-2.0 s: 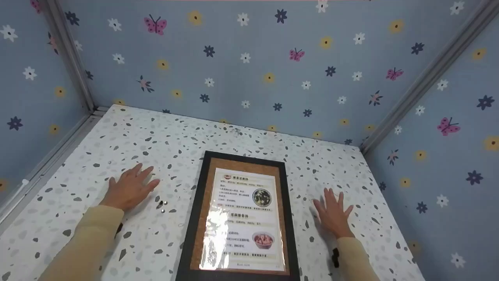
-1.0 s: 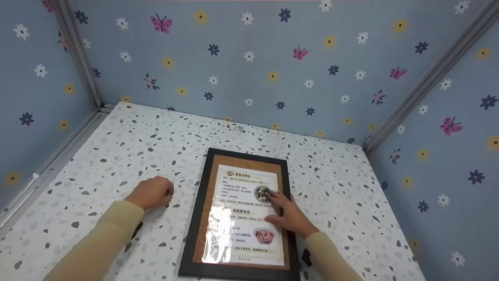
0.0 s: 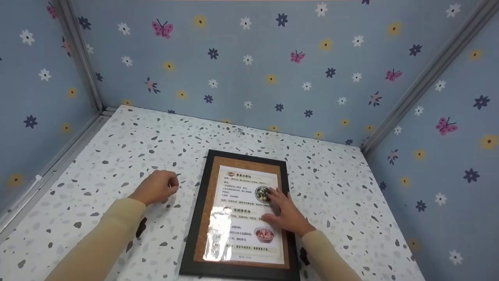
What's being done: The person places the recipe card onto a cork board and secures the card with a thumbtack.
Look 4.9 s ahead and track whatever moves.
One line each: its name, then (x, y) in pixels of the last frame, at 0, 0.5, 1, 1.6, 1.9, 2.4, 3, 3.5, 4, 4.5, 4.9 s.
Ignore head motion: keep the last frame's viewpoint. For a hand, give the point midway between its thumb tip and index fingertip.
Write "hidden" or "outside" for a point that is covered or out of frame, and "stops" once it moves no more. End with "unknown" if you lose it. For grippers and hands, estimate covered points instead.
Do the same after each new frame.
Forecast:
metal thumbtack: (176, 186) (183, 185) (193, 181) (212, 171) (218, 170) (220, 172) hidden hidden hidden hidden hidden
left hand: (171, 185) (178, 182) (189, 177) (208, 170) (214, 169) stops

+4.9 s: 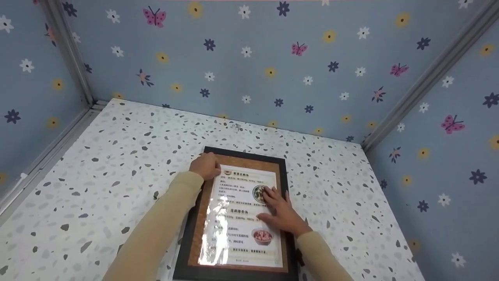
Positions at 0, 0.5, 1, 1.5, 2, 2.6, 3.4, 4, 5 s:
metal thumbtack: hidden hidden hidden hidden hidden (157, 197) (160, 185) (207, 222) (210, 228)
left hand: (212, 169) (212, 169) (209, 169) (206, 166) (177, 172) (152, 194) (155, 190) (200, 223) (205, 226)

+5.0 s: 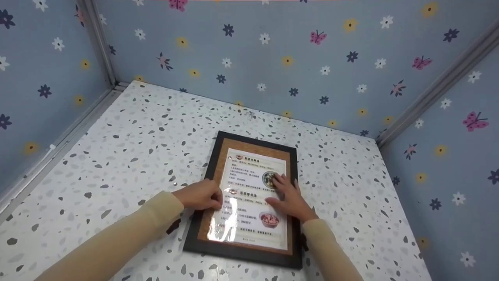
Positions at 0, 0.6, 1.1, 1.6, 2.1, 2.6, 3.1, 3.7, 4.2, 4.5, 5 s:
metal thumbtack: (171, 179) (171, 179) (171, 179) (171, 179) (171, 179) (172, 179) (172, 178) (198, 181) (230, 170) (249, 165) (260, 163)
left hand: (216, 204) (216, 206) (215, 206) (213, 204) (213, 202) (169, 172) (164, 177) (193, 179) (224, 167) (243, 163) (254, 161)

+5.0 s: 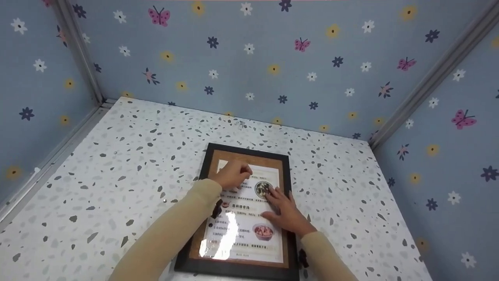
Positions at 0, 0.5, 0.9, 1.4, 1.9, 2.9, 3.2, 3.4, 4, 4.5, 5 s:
metal thumbtack: (251, 174) (264, 172) (268, 172) stops
left hand: (245, 172) (259, 170) (263, 170) (263, 170) (261, 171) (262, 169) (261, 169) (261, 169) (249, 175) (181, 178) (165, 194)

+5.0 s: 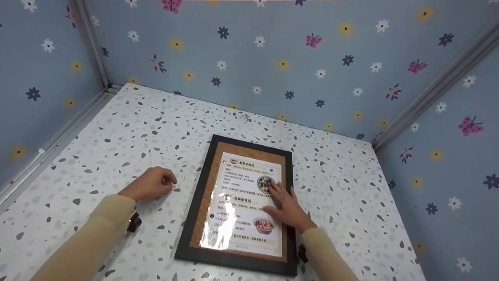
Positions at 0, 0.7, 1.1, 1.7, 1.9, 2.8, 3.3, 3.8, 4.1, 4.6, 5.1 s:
metal thumbtack: (171, 187) (181, 184) (213, 180) (255, 204) (268, 212) (276, 223) stops
left hand: (168, 182) (176, 182) (210, 180) (250, 200) (262, 210) (270, 222) stops

